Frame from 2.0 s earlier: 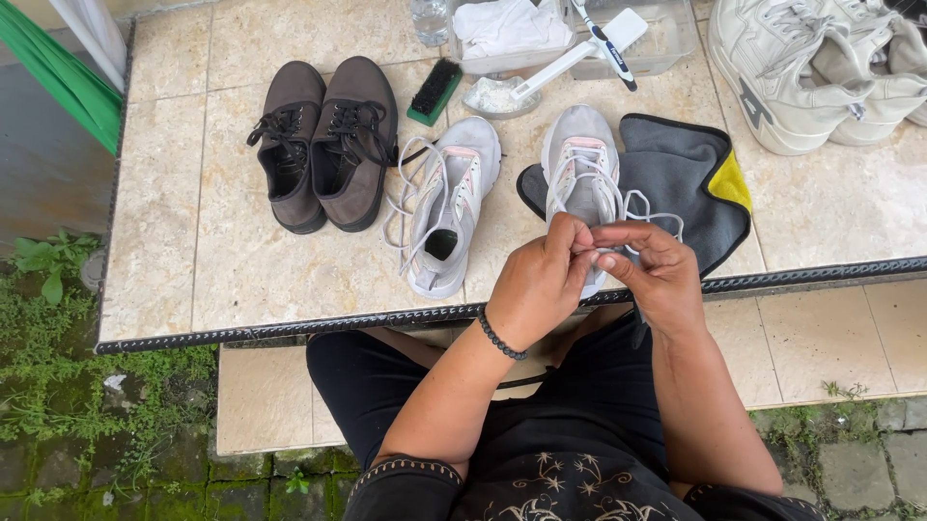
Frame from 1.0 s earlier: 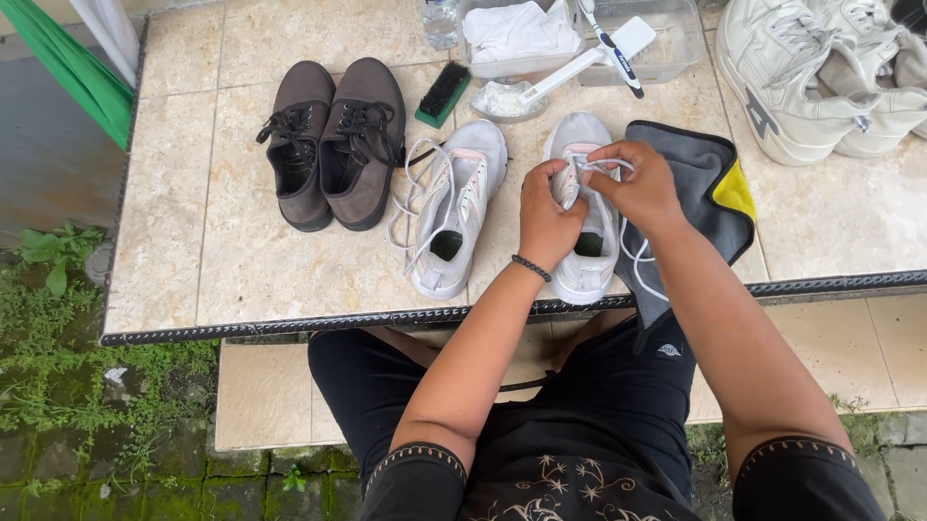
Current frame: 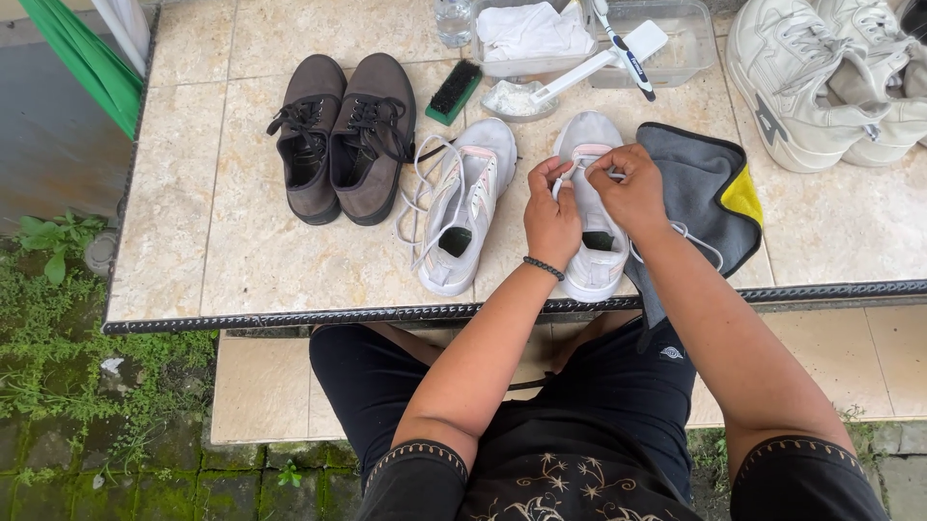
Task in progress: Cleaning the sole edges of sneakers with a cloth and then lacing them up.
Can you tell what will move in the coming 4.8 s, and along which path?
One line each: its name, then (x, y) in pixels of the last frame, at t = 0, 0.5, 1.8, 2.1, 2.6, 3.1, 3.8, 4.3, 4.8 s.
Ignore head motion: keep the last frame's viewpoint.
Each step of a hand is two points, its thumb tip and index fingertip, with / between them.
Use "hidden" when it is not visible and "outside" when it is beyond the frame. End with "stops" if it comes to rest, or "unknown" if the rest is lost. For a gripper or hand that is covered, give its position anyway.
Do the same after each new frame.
left hand: (563, 183)/(555, 161) (557, 182)/(554, 164) (571, 161)/(576, 161) (542, 160)/(551, 164) (564, 158)/(570, 158) (547, 146)/(559, 149) (571, 152)/(572, 163) (561, 127)/(573, 123) (575, 158)/(571, 144)

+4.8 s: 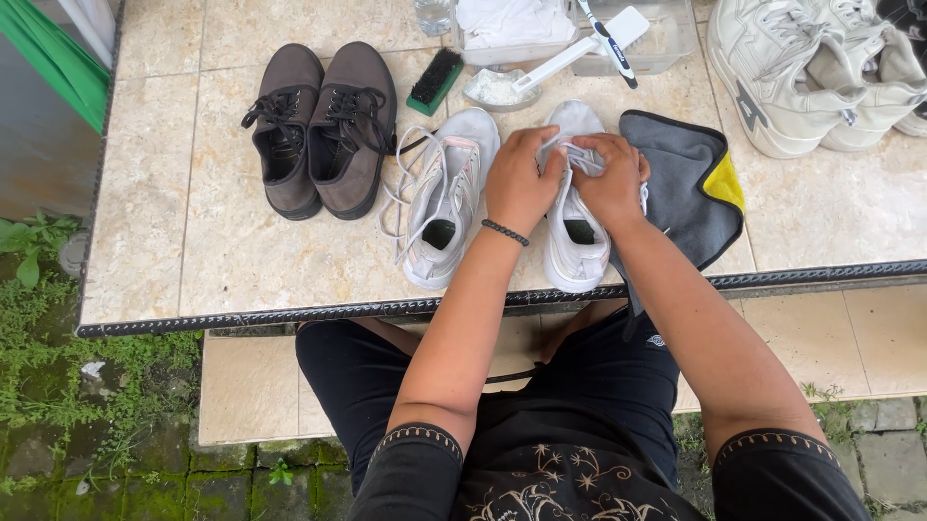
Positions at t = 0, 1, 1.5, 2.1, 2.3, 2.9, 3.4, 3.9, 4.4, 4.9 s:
white shoelace: (577, 151) (622, 164) (623, 162) (628, 167) (628, 168) (625, 170) (618, 178) (622, 175) (650, 162) (643, 164)
left hand: (560, 146)/(555, 132) (546, 156)/(547, 161) stops
right hand: (571, 167)/(576, 143) (669, 157)/(656, 171) (688, 163)/(688, 163) (648, 193)/(652, 150) (653, 187)/(648, 158) (675, 186)/(655, 156) (612, 190)/(616, 194) (651, 173)/(656, 169) (794, 148)/(821, 133) (579, 201)/(605, 166)

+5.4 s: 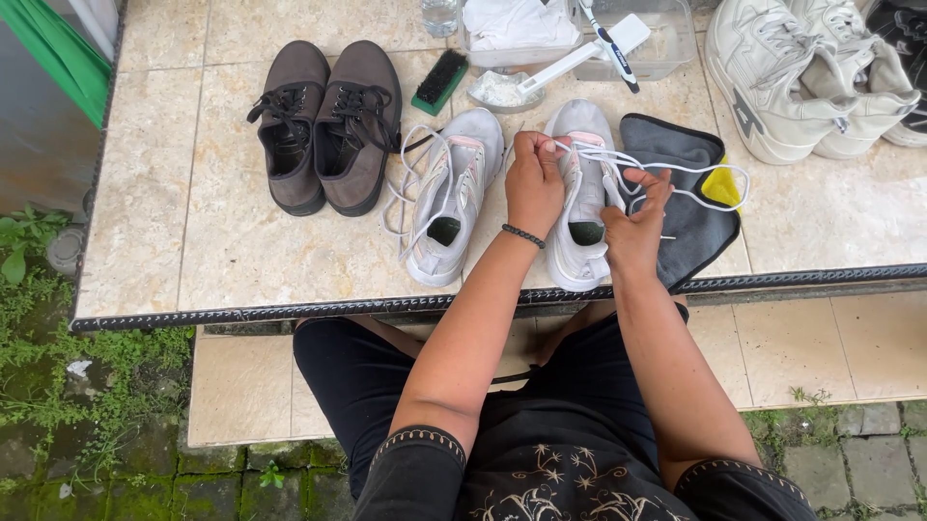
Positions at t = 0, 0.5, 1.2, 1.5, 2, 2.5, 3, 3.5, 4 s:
white shoelace: (637, 162) (631, 161) (632, 157) (629, 159) (589, 152) (597, 138) (583, 144) stops
left hand: (546, 141)/(551, 146) (543, 122)/(547, 129) (573, 152)/(567, 150) (570, 150)/(571, 149) (568, 151)/(567, 153) (557, 147)/(559, 151) (566, 149)/(557, 144) (552, 143)/(551, 140) (537, 144)/(544, 146)
right hand: (608, 211)/(631, 177) (614, 214)/(634, 173) (608, 214)/(616, 162) (605, 179)/(606, 165) (593, 149)/(601, 158) (613, 132)/(614, 124) (587, 149)/(587, 141) stops

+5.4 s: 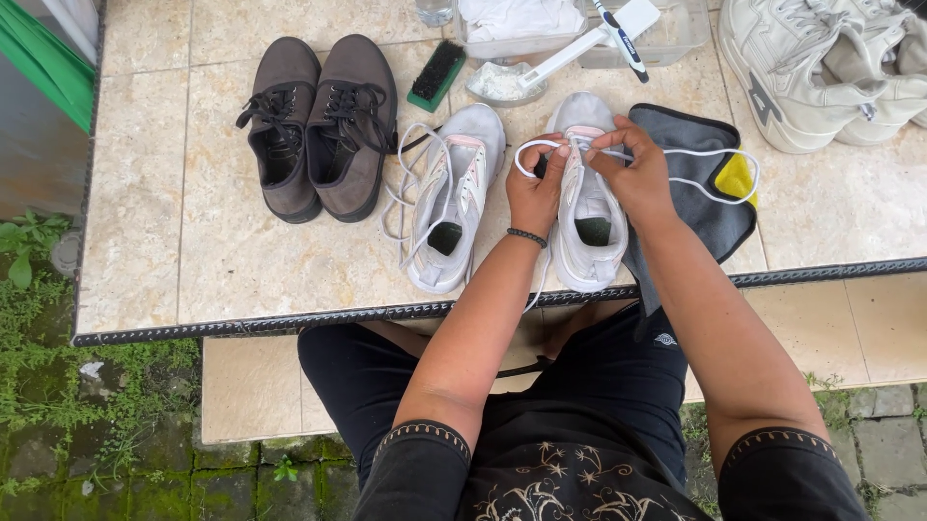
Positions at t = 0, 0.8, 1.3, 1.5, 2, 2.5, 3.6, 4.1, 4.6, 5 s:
white shoelace: (582, 145) (580, 141) (590, 147) (594, 145) (621, 125) (629, 139) (607, 140) stops
left hand: (564, 147)/(554, 153) (558, 145)/(555, 151) (556, 148)/(543, 142) (563, 147)/(511, 119) (589, 129)/(597, 132) (627, 137)/(627, 140) (593, 145)/(589, 114) (601, 143)/(606, 133) (597, 145)/(602, 146) (592, 152)/(597, 141)
right hand: (589, 153)/(598, 145) (590, 155)/(597, 145) (618, 158)/(612, 148) (625, 159)/(622, 154) (655, 116)/(666, 103) (633, 123)/(648, 113) (626, 130)/(634, 125) (612, 137)/(617, 131) (616, 162)/(627, 137) (632, 159)/(631, 136)

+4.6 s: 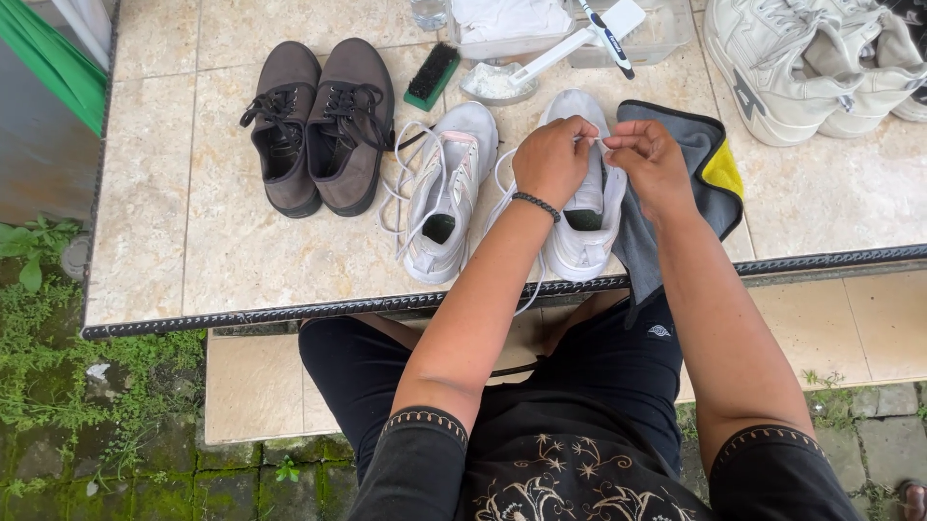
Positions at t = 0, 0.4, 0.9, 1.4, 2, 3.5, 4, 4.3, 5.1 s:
left hand: (587, 138)/(592, 140) (582, 145)/(586, 134) (584, 145)/(586, 135) (587, 146)/(588, 138) (586, 144)/(587, 137) (604, 146)/(596, 139) (594, 153)/(597, 140) (592, 152)/(597, 137) (602, 150)/(593, 128)
right hand: (606, 155)/(616, 131) (621, 152)/(620, 130) (622, 152)/(619, 133) (621, 152)/(618, 136) (602, 138)/(599, 134) (602, 137)/(599, 137) (605, 144)/(603, 141) (622, 133)/(621, 135) (606, 144)/(602, 145)

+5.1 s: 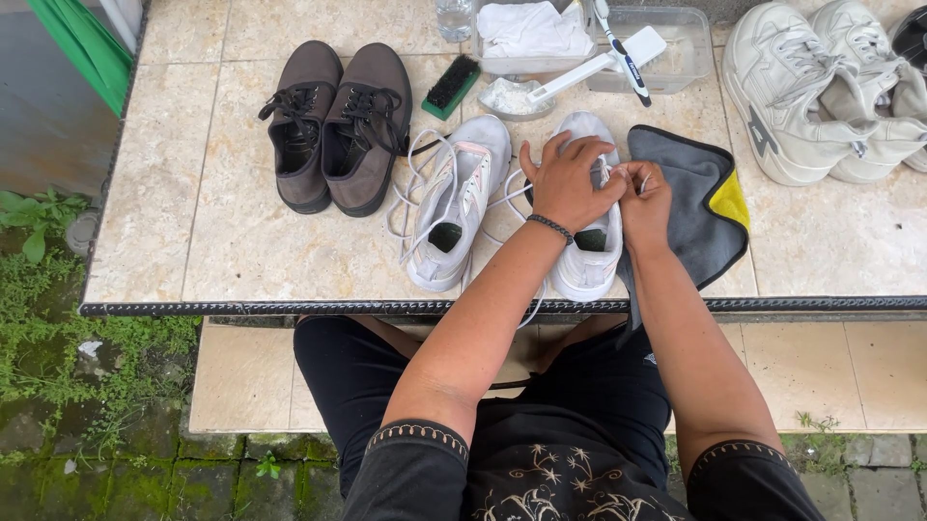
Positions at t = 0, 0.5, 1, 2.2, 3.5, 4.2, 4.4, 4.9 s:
left hand: (616, 172)/(608, 149) (608, 175)/(587, 144) (571, 150)/(573, 148) (580, 168)/(586, 140) (597, 173)/(593, 145) stops
right hand: (619, 166)/(615, 168) (677, 160)/(663, 164) (622, 164)/(622, 165) (652, 167)/(648, 161) (624, 174)/(628, 156) (618, 171)/(620, 160) (631, 165)/(626, 163) (627, 169)/(625, 159)

